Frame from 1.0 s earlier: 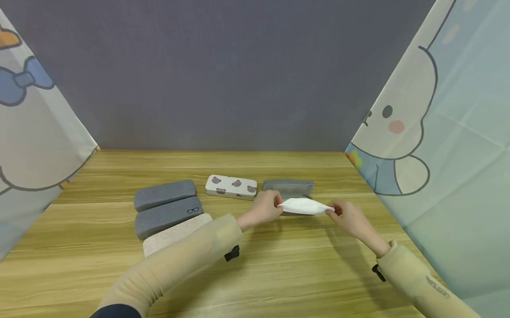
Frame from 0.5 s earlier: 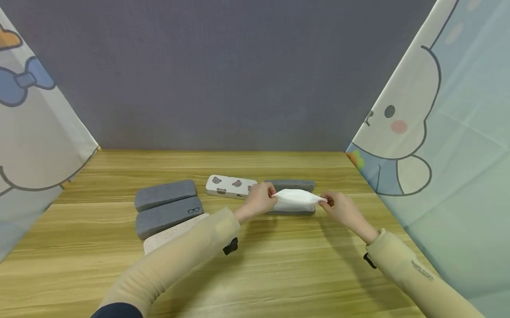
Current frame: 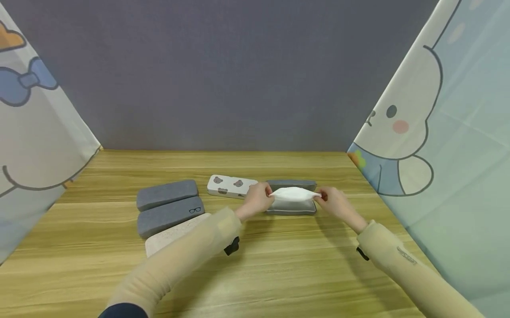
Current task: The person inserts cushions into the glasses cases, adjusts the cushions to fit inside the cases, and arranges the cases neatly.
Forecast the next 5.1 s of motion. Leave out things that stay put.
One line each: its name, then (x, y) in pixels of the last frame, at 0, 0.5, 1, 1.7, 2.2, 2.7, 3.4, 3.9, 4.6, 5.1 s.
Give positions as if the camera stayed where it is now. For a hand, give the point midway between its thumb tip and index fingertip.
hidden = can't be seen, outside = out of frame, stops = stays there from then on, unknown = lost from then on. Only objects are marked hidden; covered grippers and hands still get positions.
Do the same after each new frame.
left hand: (272, 200) (269, 205) (267, 209) (268, 208) (269, 204) (265, 186) stops

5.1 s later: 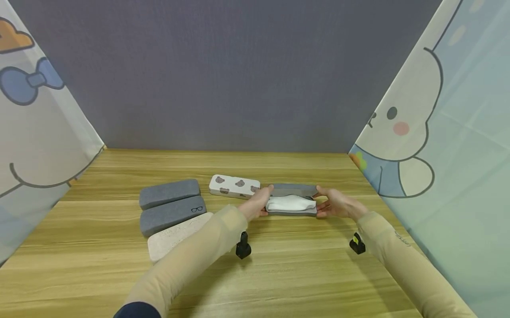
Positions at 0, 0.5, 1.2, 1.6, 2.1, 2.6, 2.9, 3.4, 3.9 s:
left hand: (269, 189) (269, 190) (269, 191) (269, 191) (269, 192) (267, 193) (267, 193) (266, 194) (270, 205)

